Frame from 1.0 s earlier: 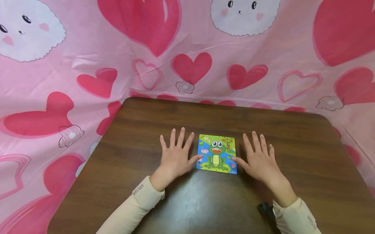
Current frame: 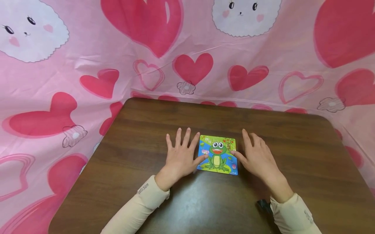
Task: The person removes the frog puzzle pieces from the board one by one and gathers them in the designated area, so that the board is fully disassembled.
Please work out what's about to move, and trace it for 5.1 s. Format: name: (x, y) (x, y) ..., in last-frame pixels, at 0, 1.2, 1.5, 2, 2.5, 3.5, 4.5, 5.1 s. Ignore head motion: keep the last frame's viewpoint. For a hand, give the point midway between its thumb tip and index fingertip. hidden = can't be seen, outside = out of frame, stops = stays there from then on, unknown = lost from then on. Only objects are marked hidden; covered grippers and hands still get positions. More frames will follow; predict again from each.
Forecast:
right hand: (239, 142) (219, 130) (215, 132) (209, 135) (209, 136) (211, 138) (209, 137) (210, 131)

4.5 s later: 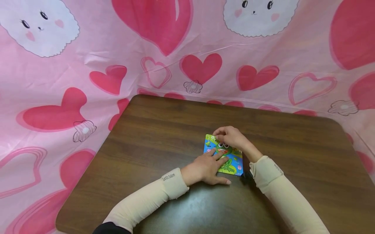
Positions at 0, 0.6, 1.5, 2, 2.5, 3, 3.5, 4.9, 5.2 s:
green and blue corner puzzle piece: (213, 140) (214, 136) (246, 132) (259, 138) (265, 142) (266, 143) (267, 144) stops
right hand: (215, 137) (216, 131) (248, 127) (260, 133) (267, 137) (268, 138) (273, 138) (278, 138) (277, 135)

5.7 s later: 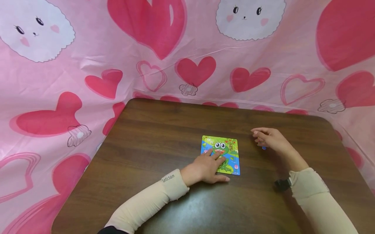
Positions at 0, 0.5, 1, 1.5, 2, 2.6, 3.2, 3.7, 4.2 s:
right hand: (255, 131) (237, 132) (227, 135) (224, 137) (221, 138) (220, 141) (225, 145) (221, 140) (221, 140)

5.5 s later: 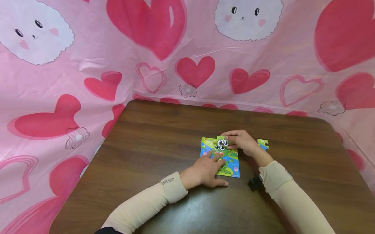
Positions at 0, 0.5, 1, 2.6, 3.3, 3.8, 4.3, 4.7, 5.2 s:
frog eyes puzzle piece: (223, 141) (232, 137) (249, 136) hidden (282, 146) stops
right hand: (224, 137) (234, 133) (252, 130) unknown

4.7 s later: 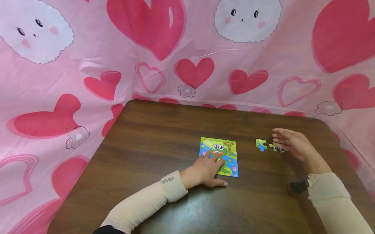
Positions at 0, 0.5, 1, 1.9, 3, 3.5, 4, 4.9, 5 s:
right hand: (279, 131) (252, 133) (240, 134) (231, 143) (229, 142) (229, 143) (229, 144) (229, 142) (230, 141)

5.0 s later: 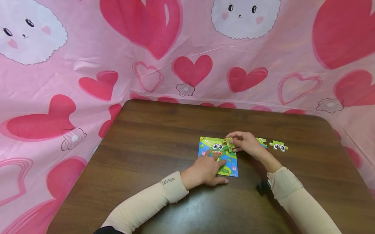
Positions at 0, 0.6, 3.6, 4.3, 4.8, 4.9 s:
green corner puzzle piece with red flowers: (229, 145) (249, 133) (300, 149) stops
right hand: (229, 140) (251, 128) (307, 142) (308, 142) unknown

